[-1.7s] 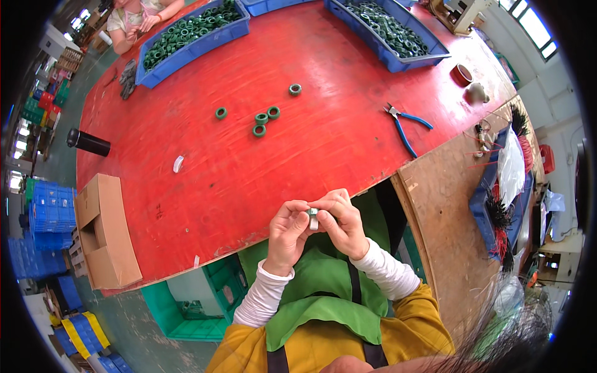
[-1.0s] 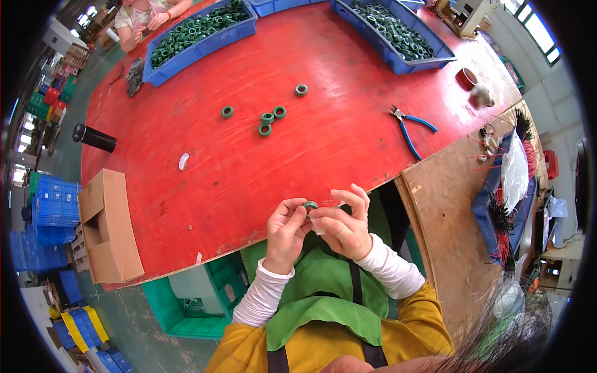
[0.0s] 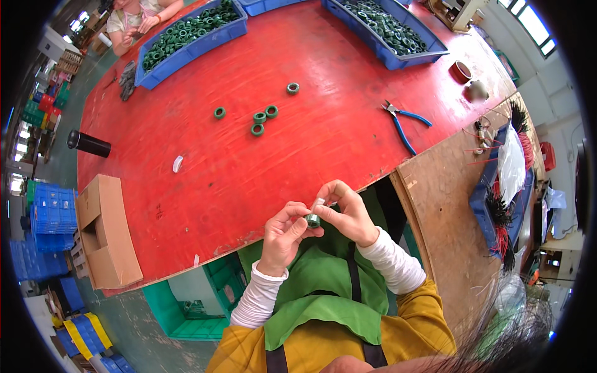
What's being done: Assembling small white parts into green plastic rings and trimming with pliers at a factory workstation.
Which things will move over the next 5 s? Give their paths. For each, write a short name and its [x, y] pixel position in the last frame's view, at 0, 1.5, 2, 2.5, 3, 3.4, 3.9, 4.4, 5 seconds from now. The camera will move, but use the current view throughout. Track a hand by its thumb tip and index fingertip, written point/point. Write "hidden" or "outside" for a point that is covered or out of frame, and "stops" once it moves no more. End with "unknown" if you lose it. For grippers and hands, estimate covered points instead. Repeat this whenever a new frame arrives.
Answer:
green ring wrapped with tape: [312, 220] [311, 206] [314, 217] [317, 217] [311, 212] [311, 206] [311, 207] [316, 218] [316, 214]
small white tape bundle: [318, 203] [325, 218] [322, 197] [317, 214] [308, 222] [313, 227] [332, 210] [324, 200] [316, 222]
left hand: [304, 218]/[311, 210] [300, 205]/[304, 200] [304, 215]/[311, 209] [306, 214]/[312, 208] [302, 209]/[309, 205] [301, 206]/[306, 202] [302, 205]/[306, 199] [307, 214]/[314, 207] [307, 213]/[314, 207]
right hand: [319, 207]/[322, 204] [320, 222]/[327, 214] [321, 205]/[327, 196] [324, 215]/[320, 204] [323, 214]/[324, 199] [319, 225]/[319, 219] [327, 210]/[333, 204] [324, 205]/[328, 198] [325, 216]/[324, 209]

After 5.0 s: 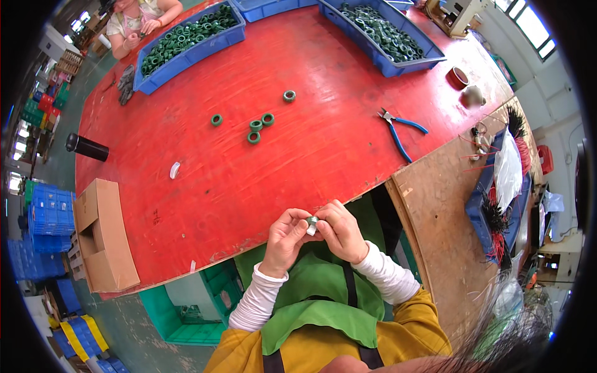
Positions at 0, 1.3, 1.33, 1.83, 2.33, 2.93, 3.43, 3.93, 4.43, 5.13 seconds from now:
green ring wrapped with tape: [312, 222] [309, 222] [309, 223] [311, 228] [309, 223] [302, 211] [305, 214] [310, 225] stops
small white tape bundle: [312, 229] [326, 202] [324, 202] [312, 217] [308, 235] [311, 229] [331, 202] [318, 213] [313, 211] [310, 231]
left hand: [303, 221]/[310, 215] [301, 220]/[306, 214] [301, 221]/[307, 216] [301, 225]/[307, 219] [302, 221]/[308, 215] [293, 210]/[297, 206] [297, 214]/[302, 208] [299, 222]/[307, 217] [303, 221]/[307, 215] [305, 221]/[310, 214]
right hand: [320, 223]/[320, 217] [322, 207]/[331, 196] [321, 207]/[330, 196] [317, 217]/[309, 205] [318, 223]/[313, 208] [315, 228]/[317, 223] [329, 204]/[331, 203] [320, 211]/[323, 207] [321, 211]/[315, 207] [318, 223]/[322, 219]

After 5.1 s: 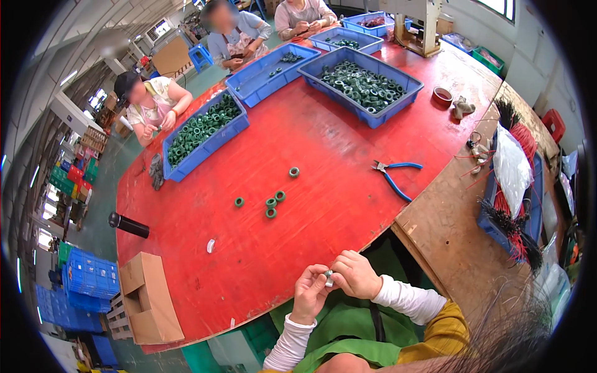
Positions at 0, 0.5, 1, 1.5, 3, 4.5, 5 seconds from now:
green ring wrapped with tape: [328, 276] [325, 273] [328, 276] [326, 263] [333, 272] [337, 283] [336, 277]
small white tape bundle: [328, 283] [327, 277] [333, 271] [337, 279] [354, 265] [335, 275] [340, 291]
left hand: [322, 276]/[327, 269] [319, 272]/[323, 265] [320, 269]/[325, 267] [316, 262]/[320, 259] [326, 275]/[327, 269] [329, 282]/[331, 278] [332, 282]/[336, 276]
right hand: [334, 276]/[338, 272] [333, 278]/[335, 267] [332, 273]/[335, 264] [333, 285]/[337, 274] [347, 271]/[352, 261] [341, 272]/[333, 269] [342, 277]/[339, 268]

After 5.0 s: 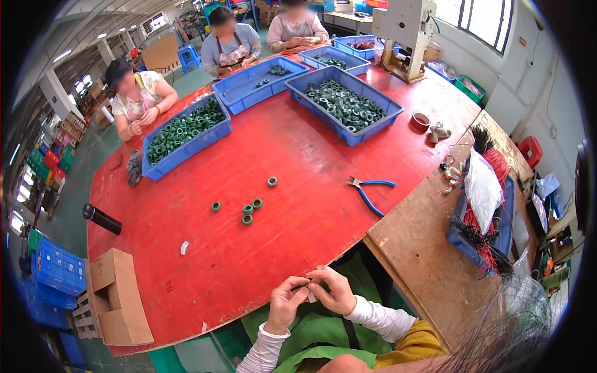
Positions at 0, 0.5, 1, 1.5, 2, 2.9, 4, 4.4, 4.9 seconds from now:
green ring wrapped with tape: [309, 283] [303, 285] [302, 274] [305, 282] [302, 284] [303, 292] [285, 270] [281, 272] [277, 264]
small white tape bundle: [312, 297] [305, 292] [313, 296] [323, 259] [320, 291] [323, 293] [302, 253] [300, 267] [299, 260]
left hand: [305, 288]/[308, 283] [299, 283]/[303, 280] [293, 275]/[295, 270] [299, 283]/[301, 276] [299, 288]/[300, 280] [298, 294]/[301, 286] [285, 275]/[284, 268] [282, 276]/[284, 269] [278, 270]/[278, 263]
right hand: [315, 284]/[312, 275] [311, 294]/[309, 287] [308, 297]/[314, 290] [323, 258]/[324, 258] [315, 295]/[320, 286] [317, 297]/[322, 289] [302, 254]/[301, 253] [295, 272]/[296, 265] [307, 256]/[304, 244]

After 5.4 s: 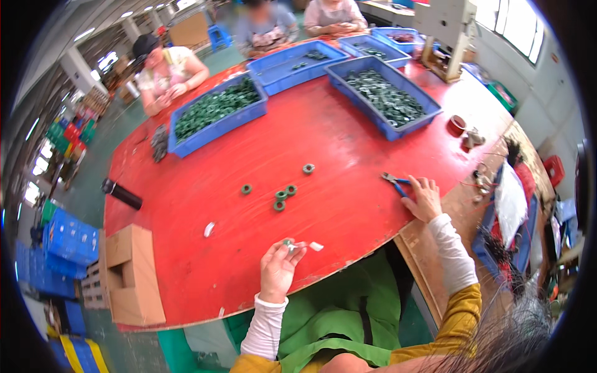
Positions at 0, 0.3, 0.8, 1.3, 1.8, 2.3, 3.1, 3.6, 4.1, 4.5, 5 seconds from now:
green ring wrapped with tape: [289, 244] [282, 241] [288, 245] [303, 236] [298, 230] [305, 238] [309, 243] [317, 238] [306, 218] [330, 153] hidden
small white tape bundle: [316, 246] [294, 239] [307, 246] [318, 233] [313, 227] [315, 253] [318, 258] [320, 261] [311, 240] [308, 237] [305, 242]
blue-handled cutting pliers: [399, 185] [375, 204] [314, 271] [321, 254] [344, 212] [354, 213] stops
left hand: [286, 247]/[290, 242] [281, 244]/[284, 242] [287, 249]/[291, 246] [298, 237]/[304, 234] [296, 234]/[301, 228] [306, 244]/[307, 238] [311, 248]/[308, 243] [320, 244]/[315, 232] [309, 224]/[303, 215] [330, 157]/[329, 147] [369, 128]/[371, 124]
right hand: [408, 202]/[415, 176] [384, 218]/[379, 217] [327, 280]/[314, 278] [327, 257]/[321, 266] [347, 227]/[358, 209] [315, 250]/[322, 237] [317, 242]/[319, 235] [325, 239]/[315, 241] [315, 223]/[304, 223] [305, 228]/[297, 220] [305, 230]/[301, 233]

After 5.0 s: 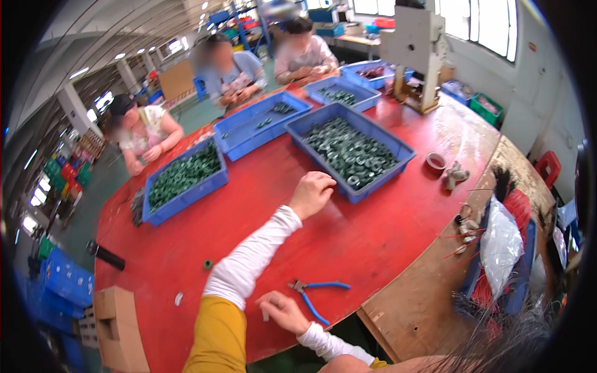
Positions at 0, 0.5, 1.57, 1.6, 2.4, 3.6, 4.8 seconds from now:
green plastic ring: [235, 282] [235, 282] [235, 282] [235, 282] [235, 282] [250, 309] [284, 333]
left hand: [329, 191]/[332, 187] [267, 307]/[268, 292] [271, 319]/[271, 314] [271, 320]/[271, 315] [274, 344]/[276, 343] [245, 305]/[252, 304] [283, 331]/[290, 321]
right hand: [265, 304]/[262, 306] [298, 280]/[287, 294] [281, 309]/[267, 308] [282, 311]/[268, 311] [282, 336]/[279, 336] [299, 328]/[307, 325] [305, 333]/[309, 331]

